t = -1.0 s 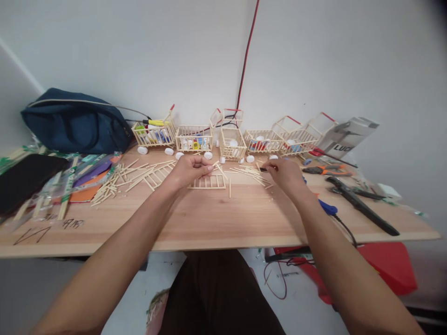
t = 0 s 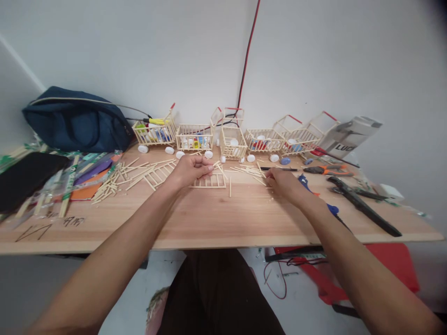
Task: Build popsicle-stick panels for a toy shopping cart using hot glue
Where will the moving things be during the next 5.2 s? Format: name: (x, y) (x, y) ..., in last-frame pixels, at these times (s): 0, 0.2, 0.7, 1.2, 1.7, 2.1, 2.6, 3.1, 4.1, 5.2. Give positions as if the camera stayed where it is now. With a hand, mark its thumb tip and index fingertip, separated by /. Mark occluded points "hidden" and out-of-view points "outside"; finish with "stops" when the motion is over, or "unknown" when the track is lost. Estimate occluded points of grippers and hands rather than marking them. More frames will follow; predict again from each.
short wooden stick: (215, 165) (216, 166) (218, 169) (217, 169) (218, 167) (218, 166) (217, 168) (218, 170) (217, 170) (226, 176)
short wooden stick: (261, 171) (258, 169) (229, 173) (231, 170) (224, 174) (224, 173) (223, 175) (223, 176) (224, 176) (229, 182)
left hand: (219, 169)/(212, 170) (220, 170)/(214, 171) (221, 173)/(215, 175) (221, 172)/(215, 173) (220, 171)/(215, 171) (219, 172)/(217, 168) (217, 173)/(216, 173) (217, 174)/(217, 175) (217, 171)/(216, 172) (226, 174)/(222, 175)
right hand: (271, 180)/(266, 179) (257, 176)/(257, 180) (227, 177)/(230, 183) (230, 172)/(233, 176) (224, 177)/(227, 180) (225, 176)/(229, 178) (225, 178)/(228, 181) (224, 178)/(228, 182) (225, 177)/(228, 179) (225, 175)/(229, 190)

